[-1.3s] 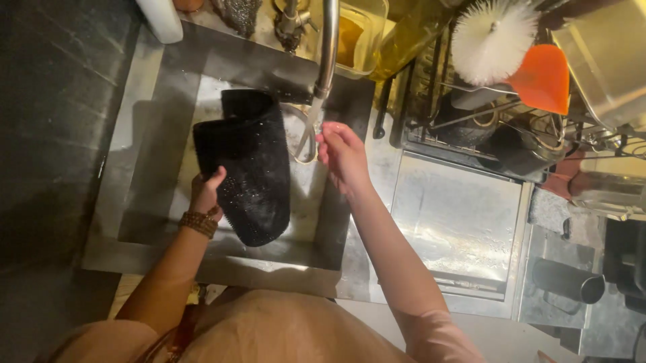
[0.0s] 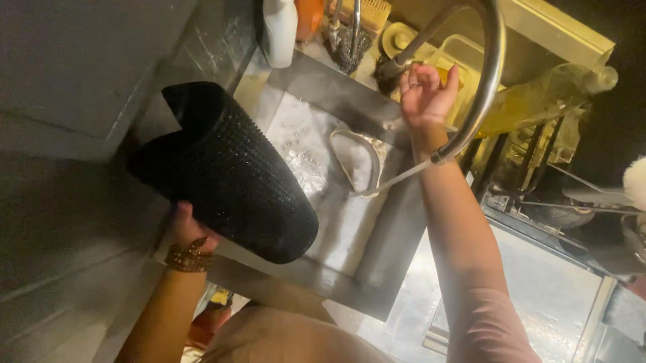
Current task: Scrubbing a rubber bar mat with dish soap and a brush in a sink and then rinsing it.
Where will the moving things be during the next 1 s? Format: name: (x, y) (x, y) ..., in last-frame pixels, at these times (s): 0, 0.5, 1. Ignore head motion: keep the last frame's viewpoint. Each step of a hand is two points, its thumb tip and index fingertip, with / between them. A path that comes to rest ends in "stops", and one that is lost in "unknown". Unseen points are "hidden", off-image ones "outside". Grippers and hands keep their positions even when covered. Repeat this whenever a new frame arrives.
black rubber bar mat: (227, 171) (254, 178) (320, 231)
metal faucet handle: (396, 73) (411, 79) (411, 79)
left hand: (182, 206)/(203, 182) (218, 190)/(233, 187) (331, 200)/(335, 208)
right hand: (461, 62)/(432, 71) (424, 201)/(425, 183) outside

